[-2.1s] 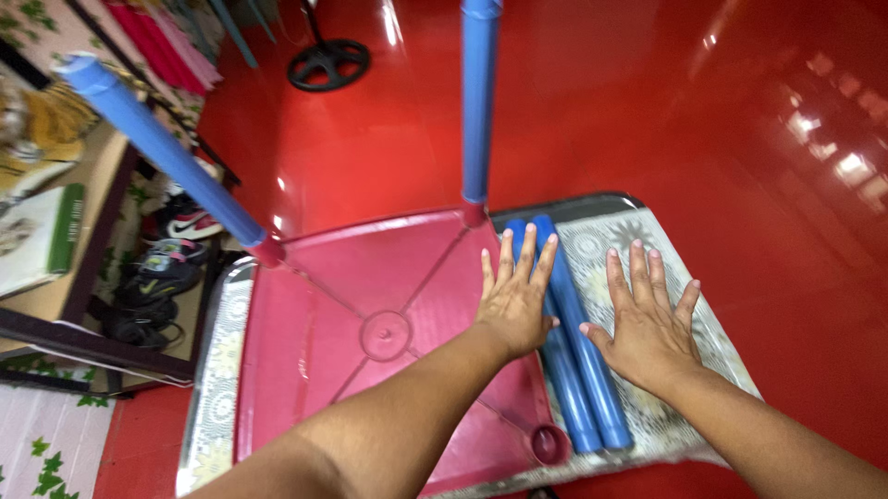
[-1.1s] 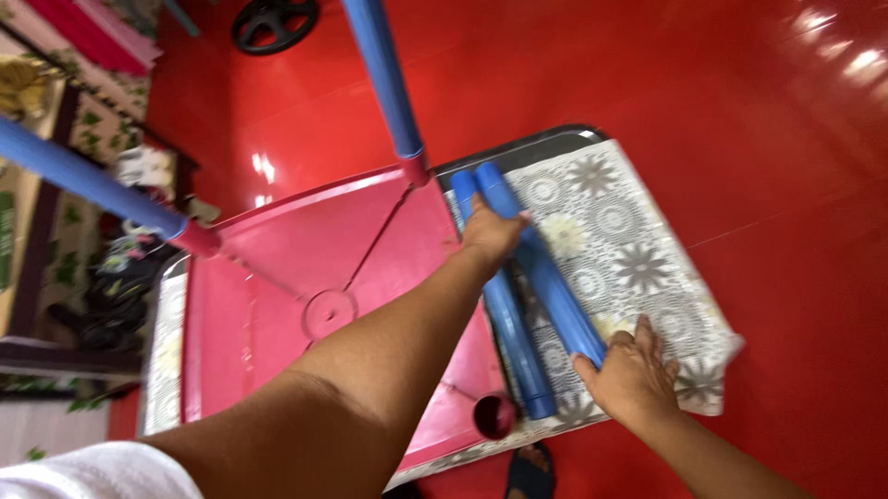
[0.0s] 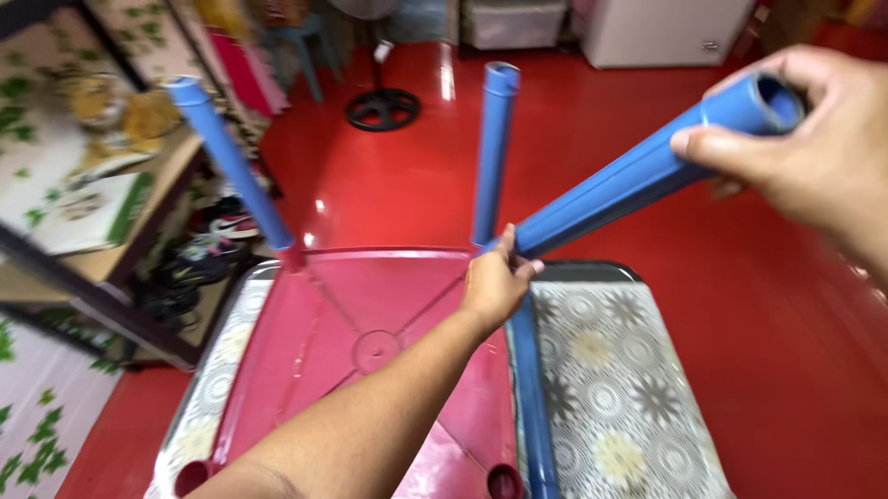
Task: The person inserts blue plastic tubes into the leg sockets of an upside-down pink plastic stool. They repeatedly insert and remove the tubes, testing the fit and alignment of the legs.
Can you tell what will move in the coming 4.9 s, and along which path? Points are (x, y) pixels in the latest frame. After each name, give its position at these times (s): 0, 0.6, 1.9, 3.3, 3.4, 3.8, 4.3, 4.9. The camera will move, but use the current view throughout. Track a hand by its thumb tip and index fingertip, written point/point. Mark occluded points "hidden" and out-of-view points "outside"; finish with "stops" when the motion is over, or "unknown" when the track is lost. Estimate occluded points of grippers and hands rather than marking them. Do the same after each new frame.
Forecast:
blue plastic tube: (645, 173) (257, 162) (54, 411) (23, 447) (32, 440) (63, 445) (52, 455) (52, 455)
left hand: (540, 264)/(508, 222) (313, 312)/(284, 278) (105, 484)/(106, 442) (109, 483)/(101, 440) (118, 483)/(105, 441) (112, 492)/(7, 434) outside/(159, 458) (478, 472)/(444, 372)
right hand: (685, 137)/(716, 110) (222, 164)/(260, 106) outside/(17, 392) outside outside outside/(11, 364) outside/(247, 391) outside/(566, 405)

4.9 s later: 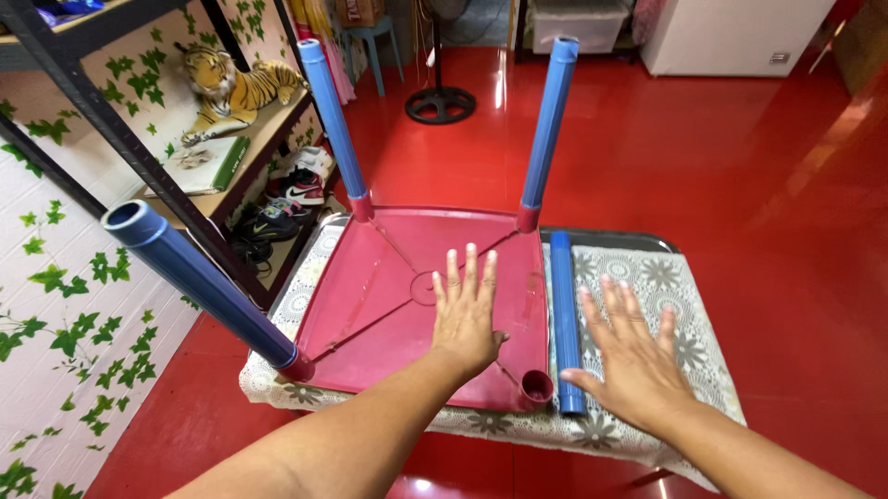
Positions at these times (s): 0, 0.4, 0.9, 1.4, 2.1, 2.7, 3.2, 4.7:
blue plastic tube: (566, 322) (566, 322) (569, 305) (648, 303) (665, 250) (582, 273) (560, 283) (500, 293)
left hand: (506, 338)/(488, 252) (532, 347)/(530, 267) (528, 329)/(519, 260) (580, 337)/(577, 265) (620, 336)/(609, 285) (569, 359)/(562, 304) (557, 363)/(554, 309) (567, 330)/(586, 283)
right hand: (562, 374)/(581, 287) (590, 384)/(598, 321) (565, 407)/(565, 366) (676, 341)/(678, 321) (694, 207)/(742, 151) (603, 241)/(656, 204) (591, 265)/(642, 233) (550, 268)/(595, 243)

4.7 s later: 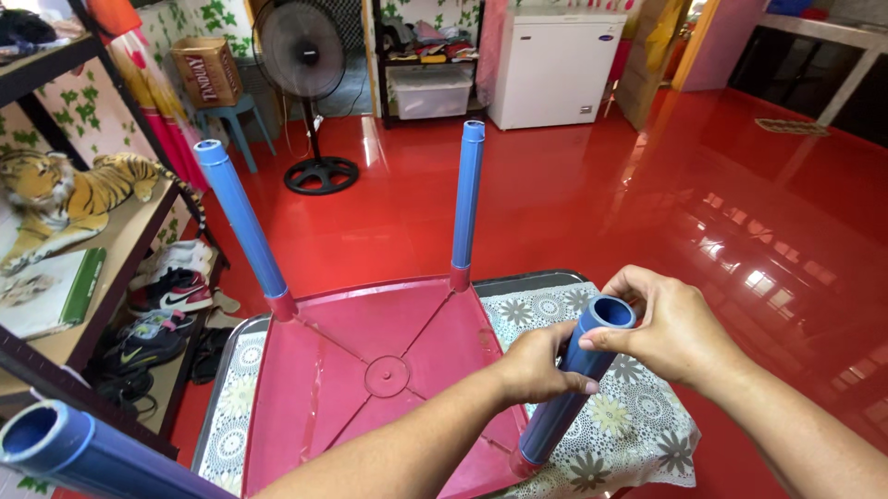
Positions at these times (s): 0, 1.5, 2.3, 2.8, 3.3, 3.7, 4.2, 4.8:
blue plastic tube: (572, 388) (639, 383) (595, 371) (586, 382) (591, 375) (595, 359) (588, 374) (584, 369)
left hand: (594, 392)/(588, 339) (595, 407)/(556, 363) (614, 408)/(591, 372) (608, 415)/(590, 382) (606, 417)/(591, 374) (625, 387)/(595, 327) (608, 411)/(593, 378) (606, 406)/(592, 362)
right hand: (579, 341)/(607, 308) (599, 326)/(622, 304) (593, 356)/(580, 316) (593, 353)/(594, 319) (598, 355)/(592, 338) (574, 328)/(598, 315) (585, 343)/(595, 319) (580, 349)/(586, 318)

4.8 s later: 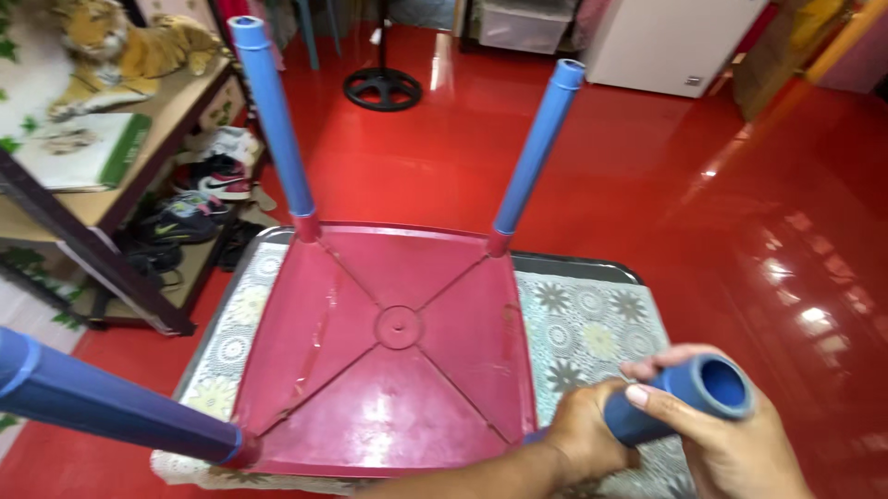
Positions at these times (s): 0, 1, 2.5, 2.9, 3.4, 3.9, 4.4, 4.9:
blue plastic tube: (631, 413) (707, 437) (651, 389) (655, 399) (654, 396) (656, 393) (667, 380) (716, 423)
left hand: (644, 463)/(642, 403) outside/(536, 433) (525, 439)/(548, 450) (530, 438)/(549, 457) (526, 438)/(546, 448) (528, 428)/(555, 448) (549, 418)/(567, 438) (543, 370)/(570, 384)
right hand: (639, 394)/(657, 356) (668, 372)/(694, 354) (580, 406)/(559, 464) (598, 407)/(563, 438) (613, 416)/(567, 435) (567, 410)/(561, 457) (588, 400)/(570, 452) (633, 385)/(613, 395)

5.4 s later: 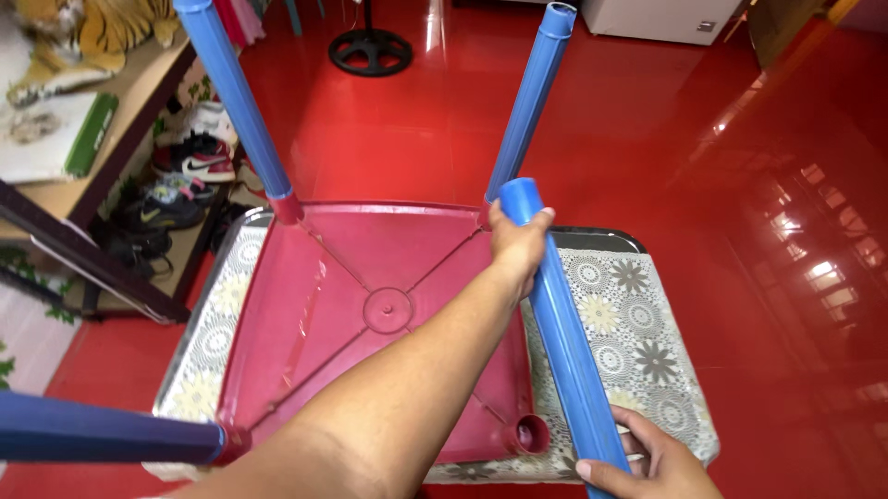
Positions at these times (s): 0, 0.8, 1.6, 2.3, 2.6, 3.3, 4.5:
blue plastic tube: (566, 340) (566, 355) (548, 365) (539, 362) (533, 336) stops
blue plastic tube with chipped end: (530, 100) (530, 100) (530, 100) (530, 100) (530, 100) (530, 100) outside
left hand: (549, 213)/(496, 202) (552, 299)/(521, 281) (549, 444)/(556, 431) (542, 444)/(550, 424) (553, 417)/(533, 378) (499, 167)/(479, 185) (497, 151)/(506, 165)
right hand: (577, 458)/(593, 411) (564, 401)/(575, 377) (551, 386)/(558, 378) (556, 382)/(561, 362) (561, 357)/(571, 338) (544, 109)/(573, 74) (528, 44)/(535, 23)

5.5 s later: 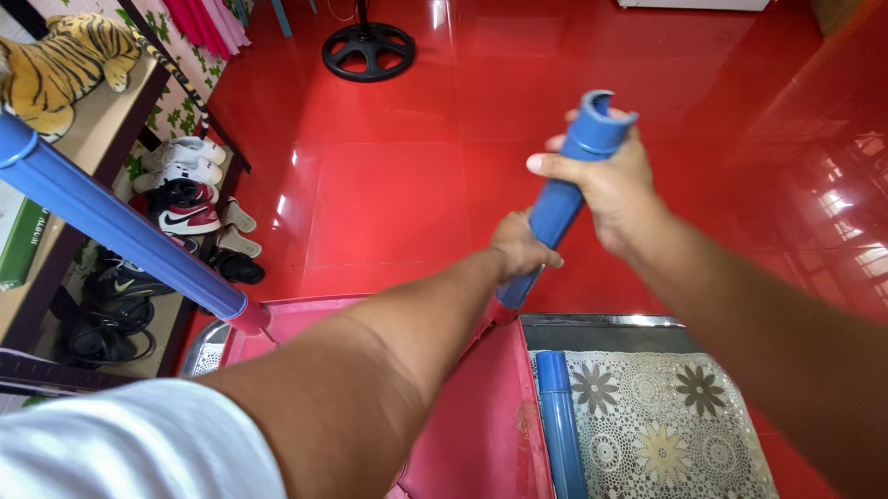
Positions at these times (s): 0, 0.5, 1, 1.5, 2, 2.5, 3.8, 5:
left hand: (561, 264)/(548, 227) (570, 262)/(557, 225) (564, 261)/(551, 228) (568, 246)/(571, 222) (562, 251)/(567, 219) (576, 243)/(558, 211) (562, 251)/(544, 215) (493, 246)/(498, 267)
right hand: (538, 164)/(576, 127) (538, 182)/(555, 156) (545, 98)/(571, 102) (537, 107)/(558, 100) (553, 125)/(583, 114) (546, 99)/(584, 94) (562, 122)/(578, 86) (568, 151)/(565, 113)

